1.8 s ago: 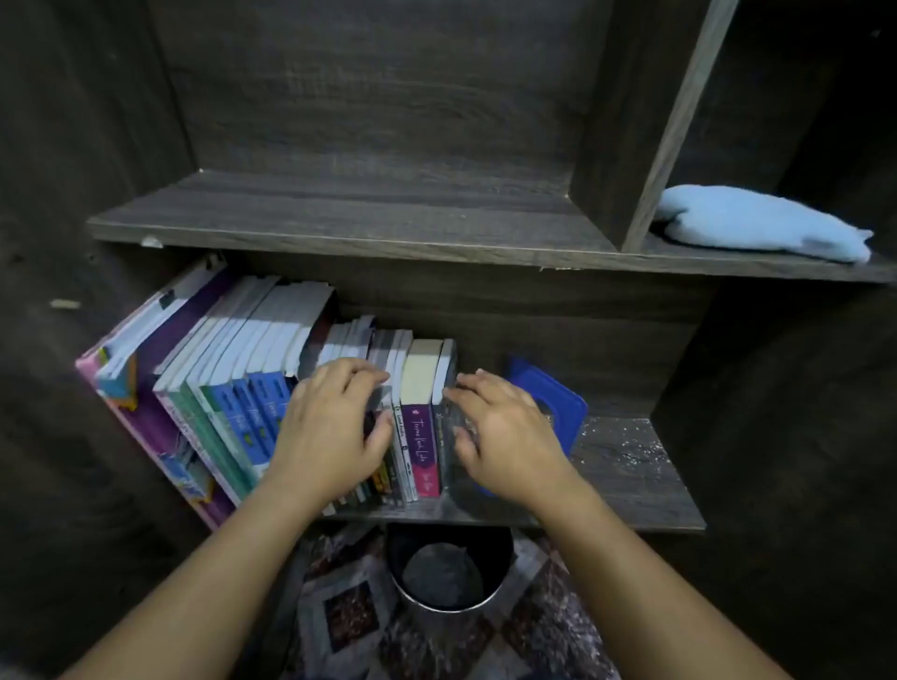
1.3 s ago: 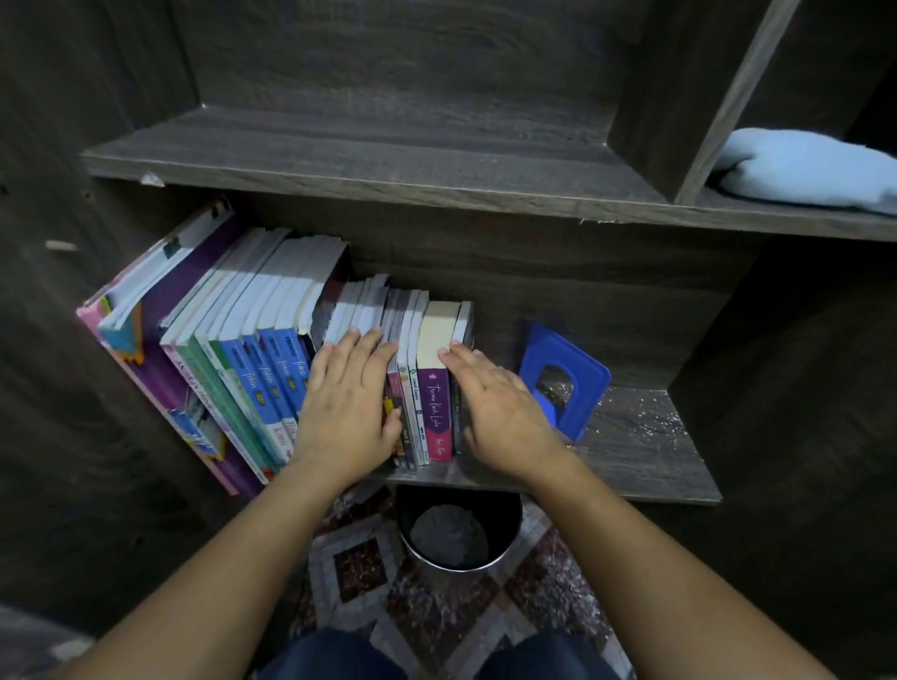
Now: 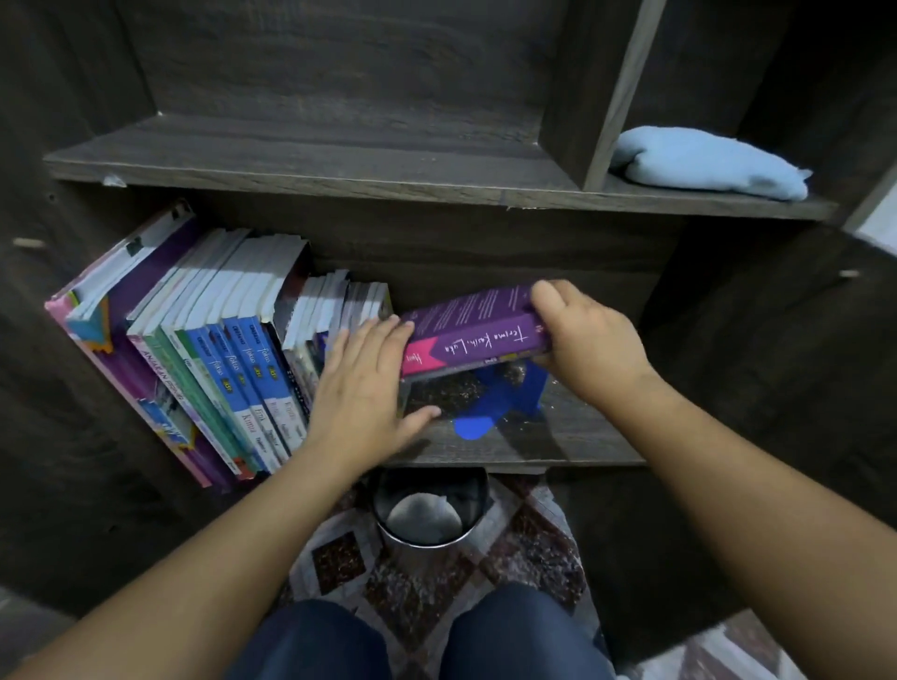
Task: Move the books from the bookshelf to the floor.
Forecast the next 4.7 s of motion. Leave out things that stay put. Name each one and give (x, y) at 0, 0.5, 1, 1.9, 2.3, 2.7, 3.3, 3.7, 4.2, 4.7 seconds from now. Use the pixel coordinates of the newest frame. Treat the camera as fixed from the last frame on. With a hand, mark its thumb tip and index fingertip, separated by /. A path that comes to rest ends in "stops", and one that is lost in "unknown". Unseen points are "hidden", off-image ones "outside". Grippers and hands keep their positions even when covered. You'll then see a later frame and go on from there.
purple novel and grey book: (469, 336) (584, 443) (707, 616) outside outside outside outside stops
thin books with lilac and yellow covers: (374, 308) (374, 308) (374, 308) (374, 308) (374, 308) (374, 308) (374, 308) (374, 308) (374, 308) (416, 381)
left hand: (441, 413)/(405, 323) (542, 473)/(547, 419) (710, 638)/(726, 585) outside/(690, 660) outside/(693, 660) (673, 651)/(674, 615) (499, 450)/(493, 418) (355, 389)/(343, 364) (335, 403)/(317, 338) (364, 416)/(329, 349)
right hand: (526, 352)/(533, 302) (650, 504)/(672, 430) outside/(780, 634) outside outside outside (569, 473)/(566, 447) (438, 394)/(431, 359) (385, 386)/(356, 320) (427, 366)/(423, 367)

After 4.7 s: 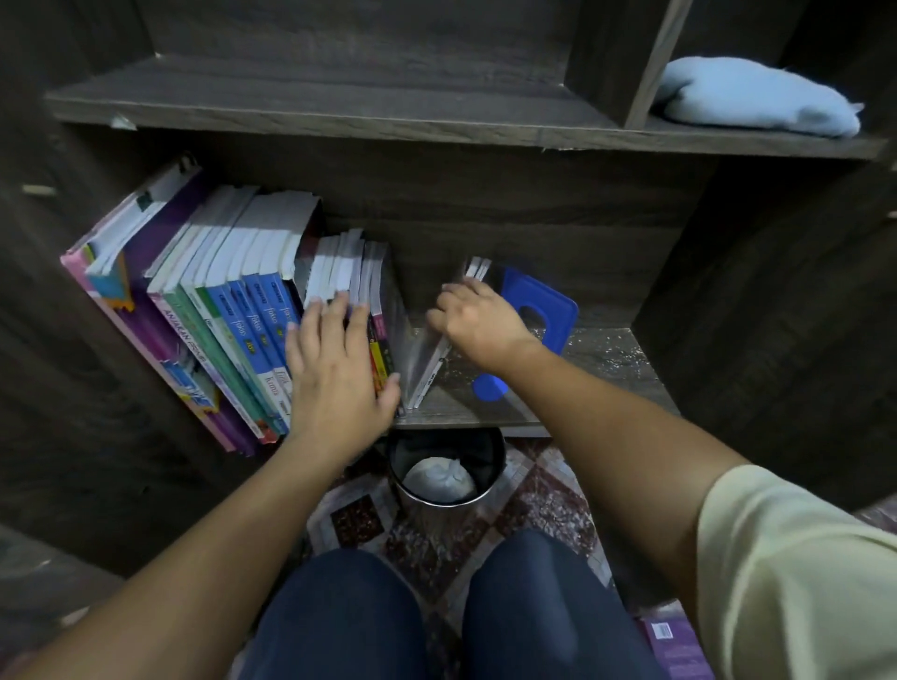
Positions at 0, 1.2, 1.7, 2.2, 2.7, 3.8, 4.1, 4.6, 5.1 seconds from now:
thin books with lilac and yellow covers: (446, 341) (784, 676) outside outside outside outside outside stops
left hand: (393, 377)/(356, 309) (773, 624)/(786, 612) (807, 675)/(814, 658) (769, 661)/(779, 642) (751, 668)/(765, 648) (788, 642)/(800, 619) (823, 621)/(834, 598) (642, 462)/(639, 437) (377, 350)/(365, 312)
right hand: (455, 326)/(449, 328) outside outside outside outside outside (888, 679)/(874, 656) (749, 516)/(734, 489) (489, 363)/(485, 342)

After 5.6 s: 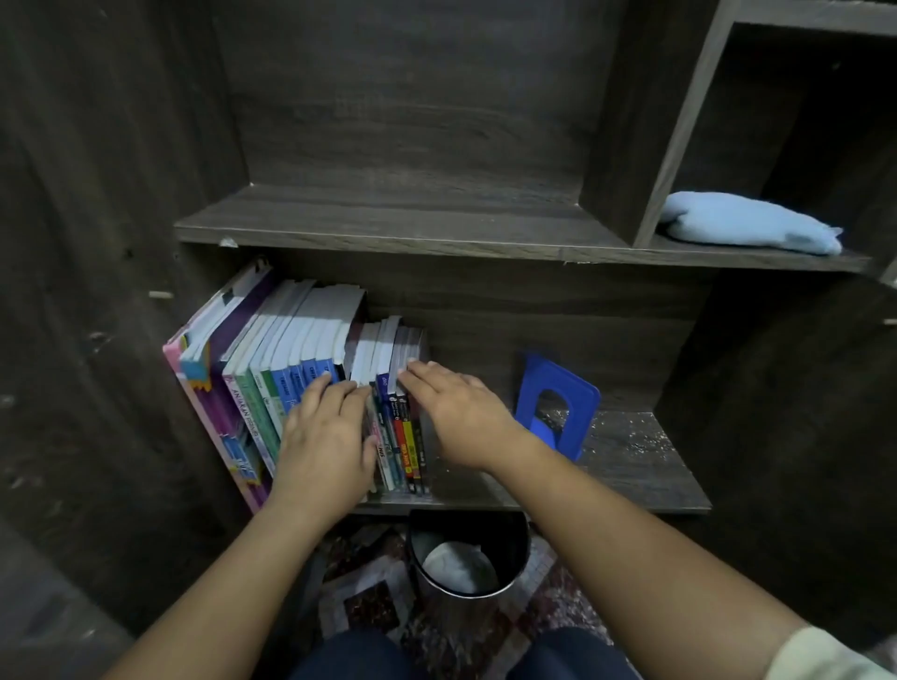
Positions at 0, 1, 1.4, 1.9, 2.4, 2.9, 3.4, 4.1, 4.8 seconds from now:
yellow and black books: (412, 421) (470, 398) (613, 492) outside outside outside outside outside outside
left hand: (376, 436)/(364, 384) (447, 464)/(423, 399) (569, 486)/(575, 472) outside outside outside outside outside outside
right hand: (434, 422)/(402, 362) (510, 371)/(499, 364) (675, 526)/(681, 494) outside outside outside outside outside outside

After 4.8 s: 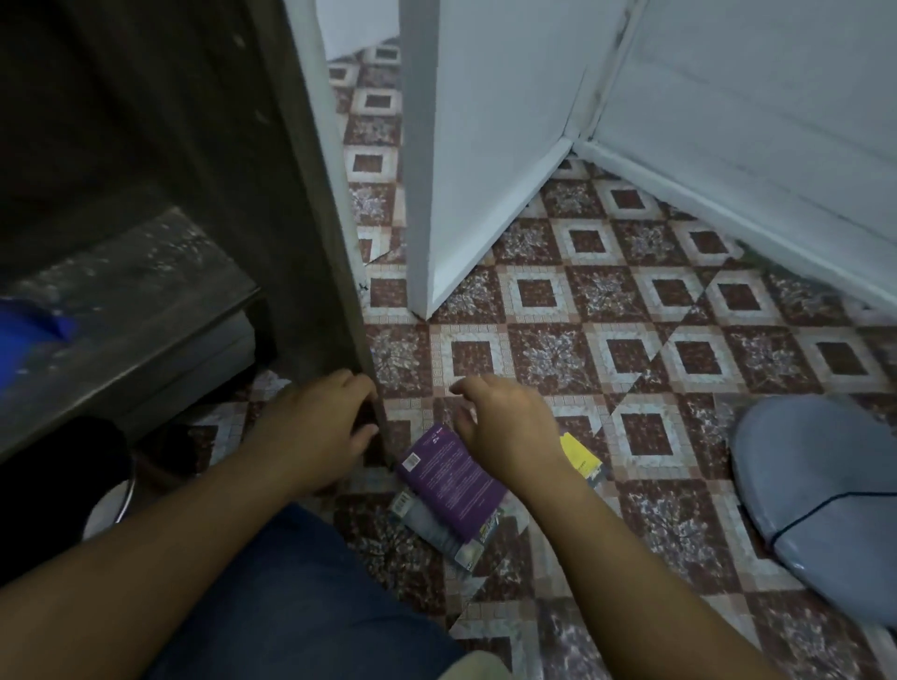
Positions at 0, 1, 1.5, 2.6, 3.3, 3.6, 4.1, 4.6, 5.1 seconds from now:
red and blue Bahasa Melayu books: outside outside outside outside outside outside outside (388, 415) (487, 456)
right hand: (458, 399)/(455, 387) outside outside outside outside outside outside (403, 438)/(384, 394) (509, 472)/(488, 432)

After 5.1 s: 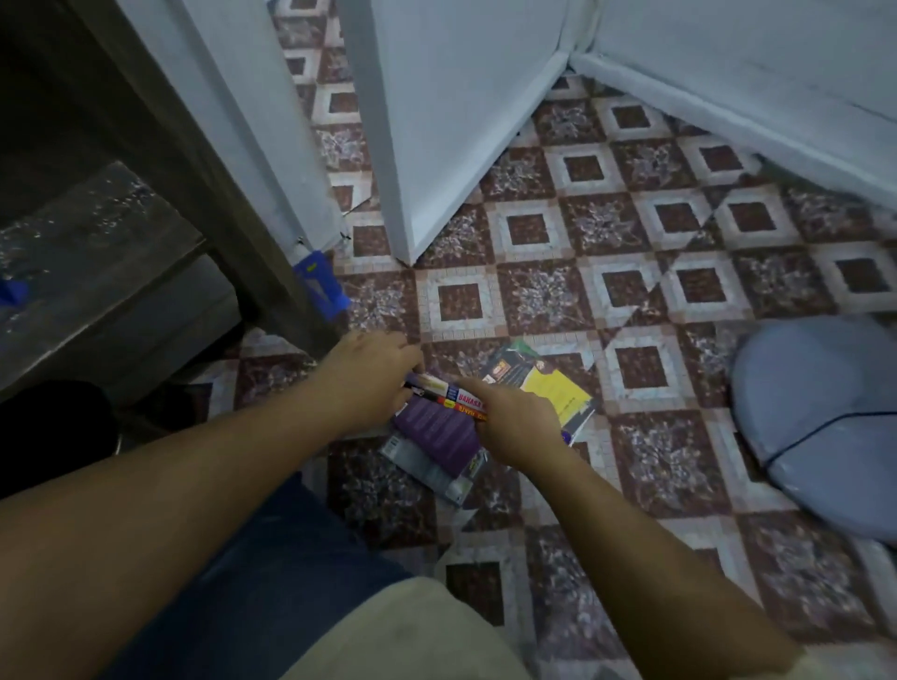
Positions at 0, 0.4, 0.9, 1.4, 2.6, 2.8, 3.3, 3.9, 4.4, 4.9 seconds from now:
red and blue Bahasa Melayu books: (448, 395) (507, 361) (526, 393) (526, 390) hidden hidden hidden hidden hidden (537, 388)
left hand: (419, 382)/(423, 362) (430, 361)/(437, 347) (428, 371)/(437, 356) (421, 372)/(429, 353) outside outside unknown
right hand: (477, 410)/(455, 372) (527, 369)/(508, 332) (512, 421)/(499, 385) (502, 416)/(498, 394) outside outside outside outside outside outside

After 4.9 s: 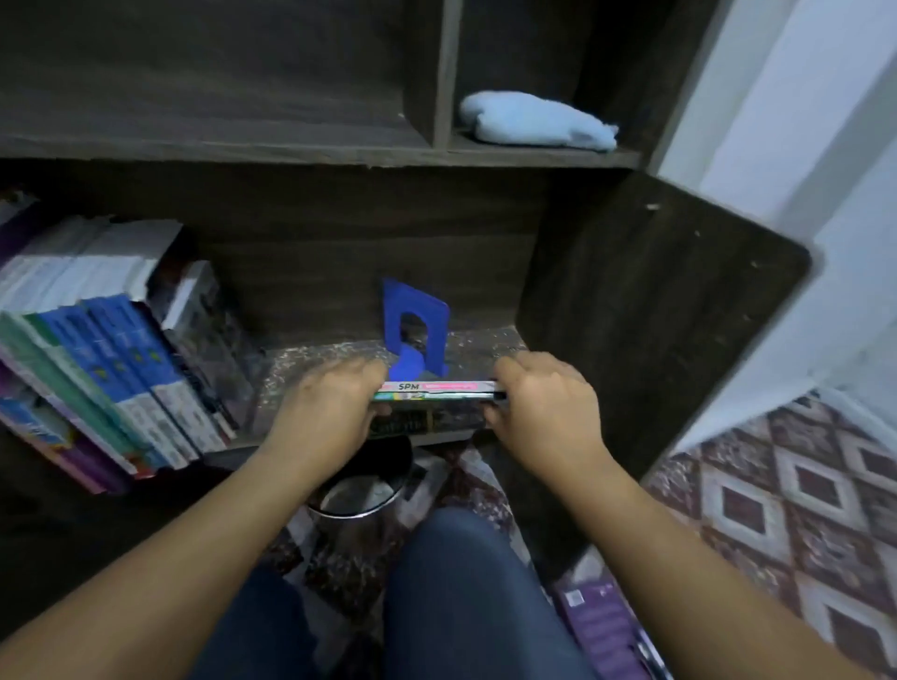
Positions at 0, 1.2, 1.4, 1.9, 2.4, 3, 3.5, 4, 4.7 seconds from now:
thin white and green SPM books: (439, 393) (702, 604) (672, 620) (639, 663) (611, 647) (611, 647) (611, 647) hidden hidden
left hand: (369, 432)/(368, 402) (644, 588)/(647, 557) (647, 587)/(651, 554) (649, 587)/(654, 557) (656, 567)/(657, 533) (539, 466)/(526, 435) (308, 398)/(287, 359) (136, 381)/(84, 293) (130, 405)/(90, 307)
right hand: (489, 427)/(504, 399) (717, 627)/(713, 579) (677, 642)/(677, 595) outside/(628, 655) (680, 603)/(674, 582) (607, 458)/(597, 440) (403, 388)/(398, 368) (221, 364)/(212, 327) (220, 341)/(148, 269)

